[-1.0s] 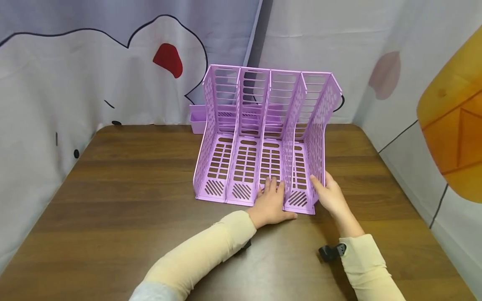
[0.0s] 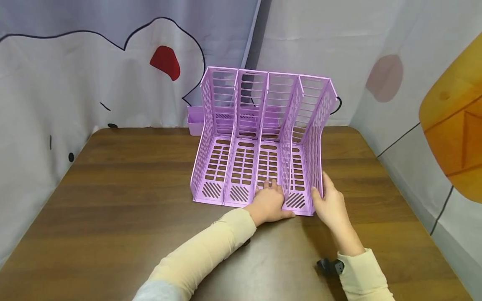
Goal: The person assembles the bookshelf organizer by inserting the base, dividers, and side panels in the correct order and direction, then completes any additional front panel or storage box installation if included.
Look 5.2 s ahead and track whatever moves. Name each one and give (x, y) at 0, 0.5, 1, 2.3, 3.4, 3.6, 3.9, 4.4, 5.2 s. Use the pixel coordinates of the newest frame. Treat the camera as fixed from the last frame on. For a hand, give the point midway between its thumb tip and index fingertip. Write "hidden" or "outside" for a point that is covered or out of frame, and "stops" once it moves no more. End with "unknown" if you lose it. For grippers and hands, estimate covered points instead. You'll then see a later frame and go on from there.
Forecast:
left hand: (284, 199) (279, 200) (278, 201) (268, 208) (246, 198) (247, 198) (247, 198) (224, 208) (220, 196)
right hand: (314, 178) (282, 179) (284, 184) (284, 157) (254, 174) (255, 177) (256, 176) (246, 162) (227, 173)

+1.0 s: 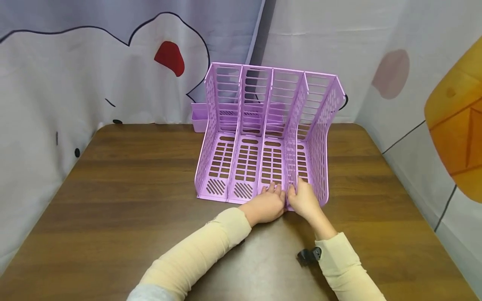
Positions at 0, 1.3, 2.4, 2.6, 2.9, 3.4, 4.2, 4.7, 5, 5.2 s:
left hand: (282, 198) (272, 206) (250, 195) (251, 195) (251, 195) (228, 205) (224, 193) (226, 193) (228, 194) unknown
right hand: (288, 182) (289, 155) (258, 172) (259, 174) (260, 173) (250, 160) (231, 170) (229, 170) (240, 161) unknown

